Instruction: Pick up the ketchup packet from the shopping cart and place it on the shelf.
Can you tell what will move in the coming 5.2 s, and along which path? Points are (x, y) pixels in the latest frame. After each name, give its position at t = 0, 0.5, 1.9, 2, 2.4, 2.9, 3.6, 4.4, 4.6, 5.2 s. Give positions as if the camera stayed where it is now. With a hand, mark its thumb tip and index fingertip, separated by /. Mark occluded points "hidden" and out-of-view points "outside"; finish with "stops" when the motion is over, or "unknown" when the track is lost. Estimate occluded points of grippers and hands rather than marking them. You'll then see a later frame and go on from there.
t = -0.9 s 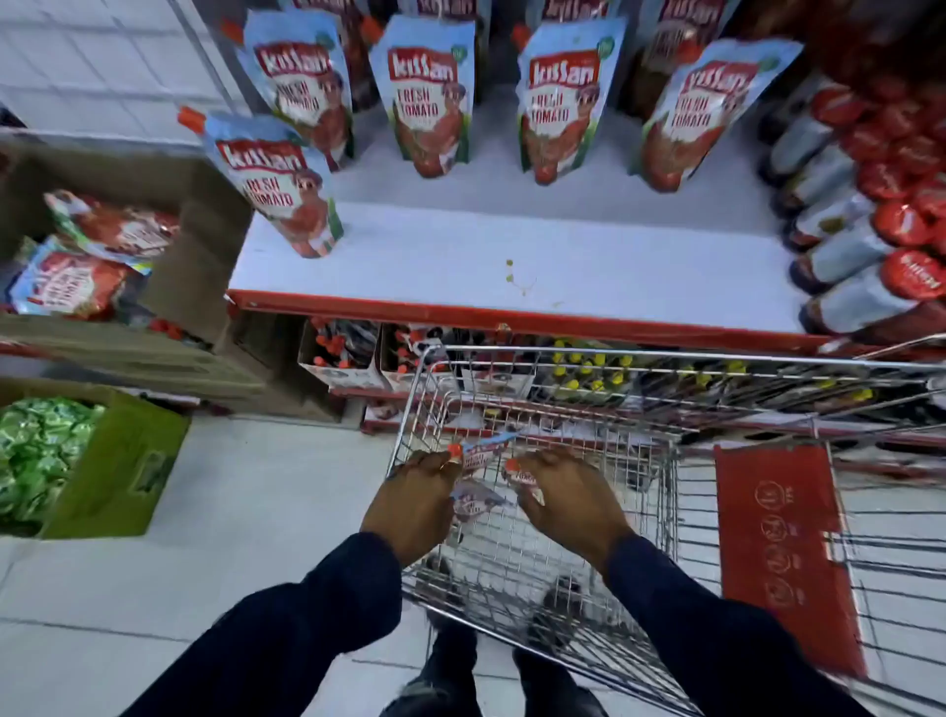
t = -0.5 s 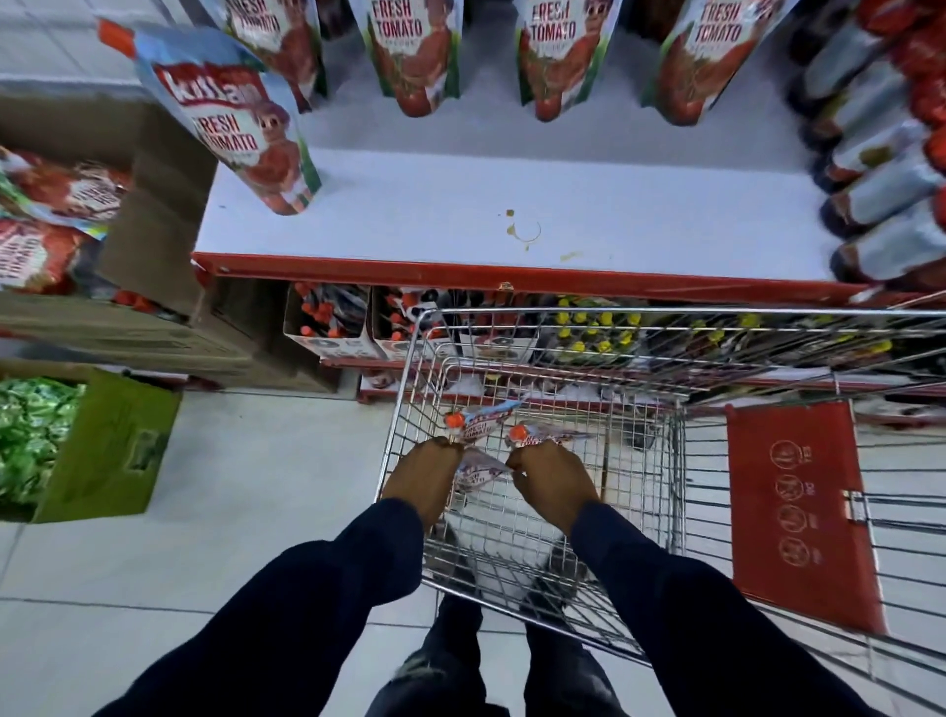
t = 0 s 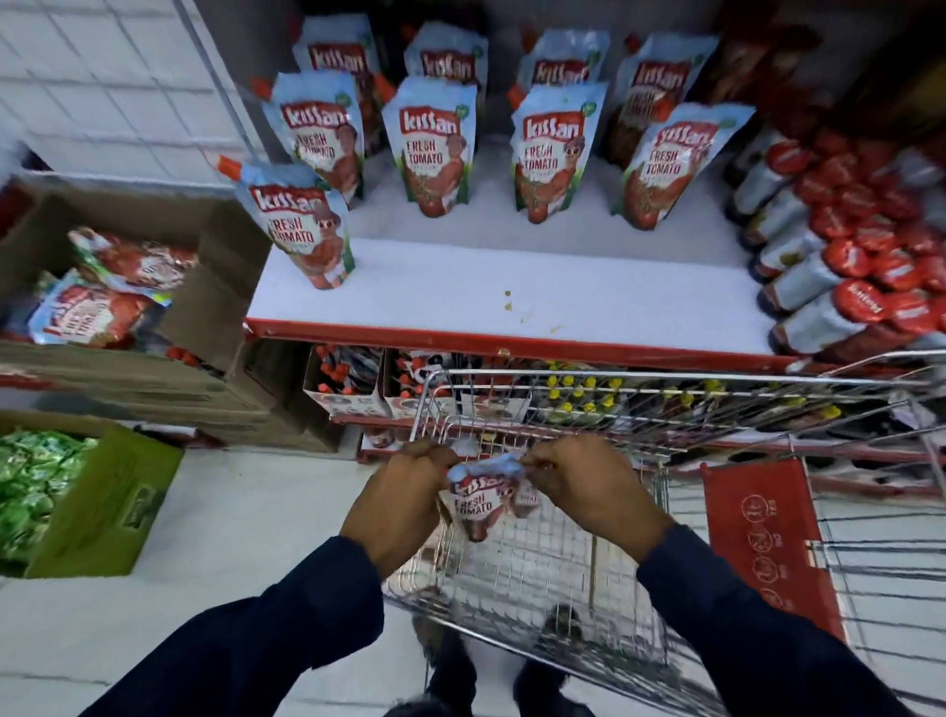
Kissan tomato ketchup pouch: (482, 495) (449, 327) (416, 232) (416, 231) (406, 222) stops
Kissan tomato ketchup pouch: (482, 471) (482, 471) (482, 471) (482, 471) (482, 471) (482, 471) (485, 466) (543, 270) (557, 232) (555, 236)
left hand: (416, 496)/(460, 473) (384, 289)/(415, 275) (375, 187)/(388, 148) (384, 191)/(389, 146) (433, 326)/(438, 232) (459, 479)/(473, 427) (444, 471)/(463, 458) (493, 211)/(520, 198) (509, 182)/(538, 170) (508, 191)/(538, 174)
right hand: (524, 465)/(518, 469) (505, 267)/(502, 271) (448, 174)/(448, 167) (447, 180)/(446, 160) (483, 315)/(497, 226) (546, 459)/(523, 420) (526, 433)/(521, 445) (627, 190)/(614, 187) (634, 163)/(623, 158) (623, 177)/(615, 175)

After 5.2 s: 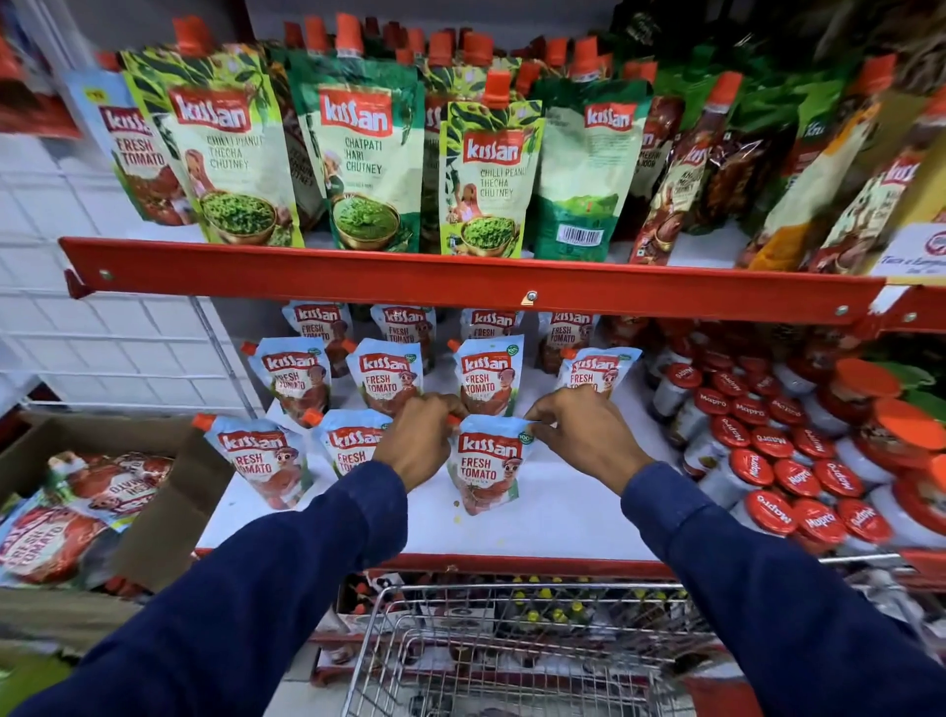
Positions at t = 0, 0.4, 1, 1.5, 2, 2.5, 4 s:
Kissan tomato ketchup pouch: outside outside outside outside outside (530, 708) (607, 476)
left hand: (440, 432)/(465, 416) (453, 434)/(469, 427) (478, 571)/(478, 488) outside/(481, 669) outside (471, 713)/(513, 663) (589, 440)/(601, 426)
right hand: (533, 421)/(528, 417) (536, 432)/(531, 429) (528, 559)/(547, 468) outside/(546, 661) outside (592, 670)/(579, 673) (675, 432)/(664, 430)

